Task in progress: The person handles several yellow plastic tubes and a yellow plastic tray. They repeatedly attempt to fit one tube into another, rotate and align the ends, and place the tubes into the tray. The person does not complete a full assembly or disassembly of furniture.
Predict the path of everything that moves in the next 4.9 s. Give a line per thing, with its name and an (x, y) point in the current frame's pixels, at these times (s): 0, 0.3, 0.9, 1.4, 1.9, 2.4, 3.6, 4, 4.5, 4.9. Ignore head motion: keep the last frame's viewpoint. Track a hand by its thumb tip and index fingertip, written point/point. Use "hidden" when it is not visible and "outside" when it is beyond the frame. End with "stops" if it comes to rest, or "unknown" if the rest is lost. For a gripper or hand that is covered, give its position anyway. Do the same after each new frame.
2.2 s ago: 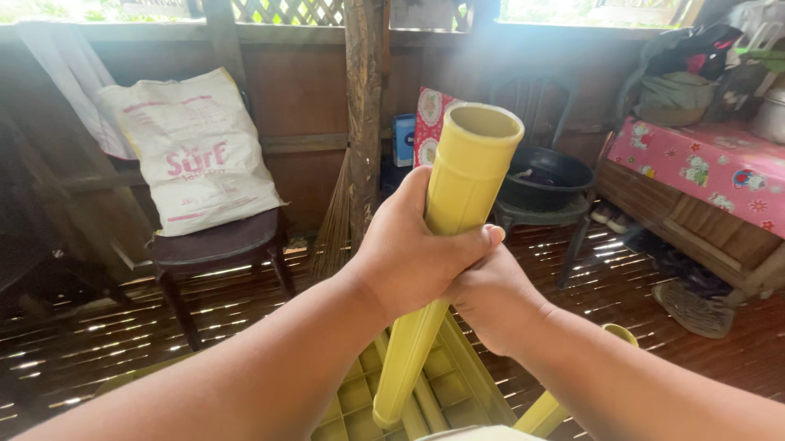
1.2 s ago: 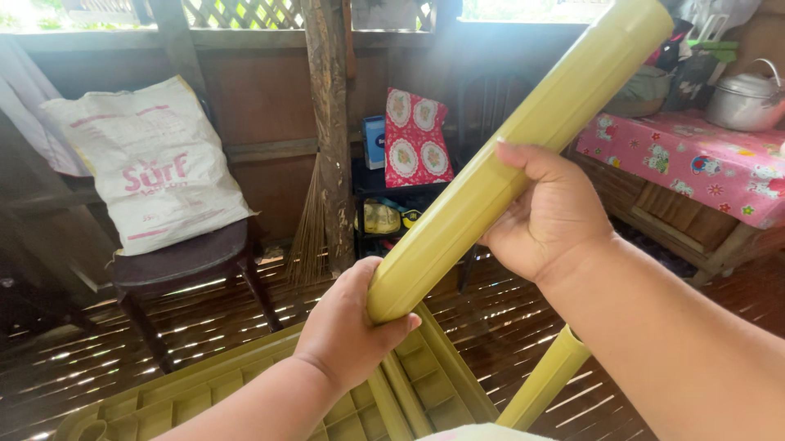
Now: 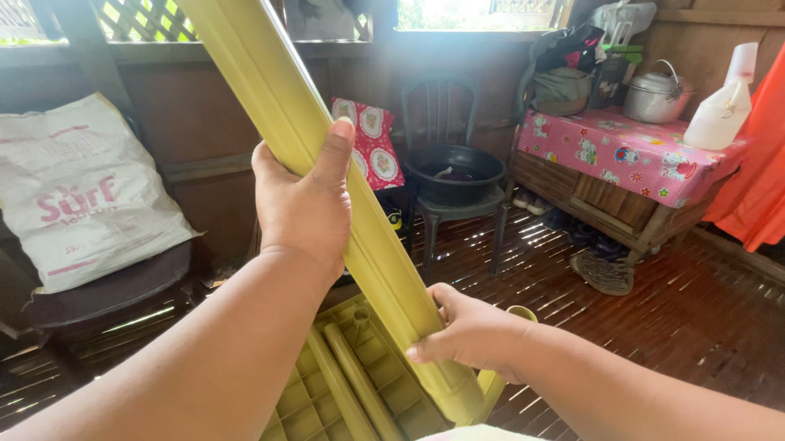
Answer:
thick yellow plastic tube: (321, 184) (334, 174) (365, 137) (378, 137) (423, 140) (453, 149) (458, 225) (433, 238) (390, 238) (365, 240)
left hand: (344, 123)/(304, 129) (346, 122)/(313, 128) (437, 199)/(393, 180) (441, 171)/(391, 156) (473, 242)/(430, 212) (487, 233)/(452, 194) (434, 309)/(411, 248) (437, 290)/(422, 226) (385, 302)/(369, 246) (378, 295)/(358, 239)
right hand: (409, 351)/(411, 312) (414, 348)/(411, 301) (400, 284)/(412, 246) (415, 327)/(429, 283) (410, 304)/(417, 251) (434, 285)/(435, 228) (467, 197)/(467, 186) (412, 246)/(415, 223) (381, 232)/(388, 216) (337, 252)/(349, 227)

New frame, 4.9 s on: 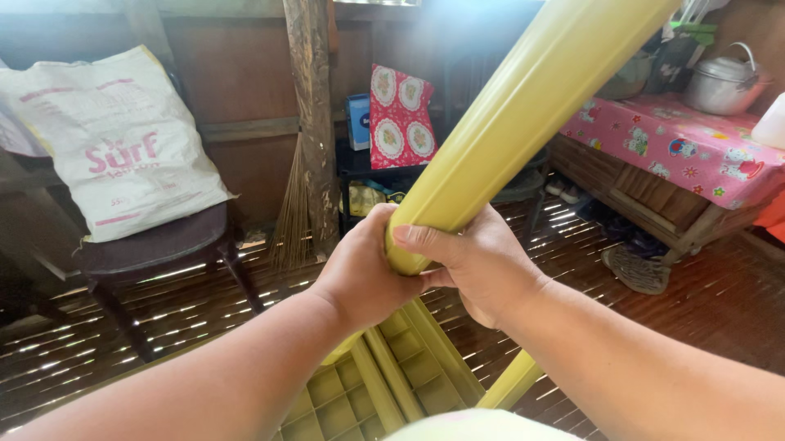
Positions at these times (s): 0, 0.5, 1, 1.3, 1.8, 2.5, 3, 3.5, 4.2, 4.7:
thick yellow plastic tube: (429, 220) (405, 220) (417, 225) (411, 231) (331, 235) (248, 251) (246, 270) (247, 278) (301, 289) (332, 305)
left hand: (436, 278)/(418, 219) (424, 292)/(396, 230) (434, 288)/(422, 232) (432, 294)/(414, 238) (351, 305)/(328, 254) (283, 316)/(261, 261) (250, 364)/(235, 308) (273, 348)/(257, 288) (342, 307)/(315, 265) (374, 309)/(343, 261)
right hand: (407, 231)/(414, 205) (376, 262)/(381, 227) (383, 273)/(386, 234) (377, 273)/(384, 234) (299, 290)/(301, 261) (221, 320)/(221, 258) (209, 308)/(216, 269) (206, 316)/(214, 262) (275, 309)/(281, 250) (309, 302)/(304, 228)

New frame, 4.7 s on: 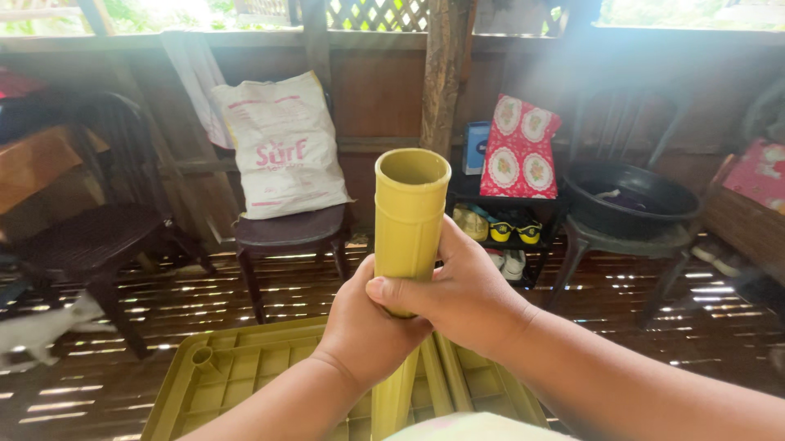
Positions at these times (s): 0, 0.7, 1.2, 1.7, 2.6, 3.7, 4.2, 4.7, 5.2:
thick yellow plastic tube: (401, 300) (369, 339) (285, 327) (123, 361) (145, 352) (269, 266) (269, 260) (244, 218) (217, 200)
left hand: (437, 314)/(419, 264) (404, 325)/(374, 280) (324, 318)/(305, 269) (179, 320)/(164, 286) (207, 314)/(170, 271) (259, 312)/(241, 264) (237, 309)/(223, 264) (203, 276)/(184, 216) (168, 274)/(134, 216)
right hand: (381, 290)/(390, 229) (347, 337)/(345, 265) (244, 305)/(252, 235) (58, 338)/(98, 278) (83, 322)/(106, 263) (318, 181)/(301, 197) (380, 144)/(349, 171) (304, 137)/(294, 168) (293, 95)/(294, 120)

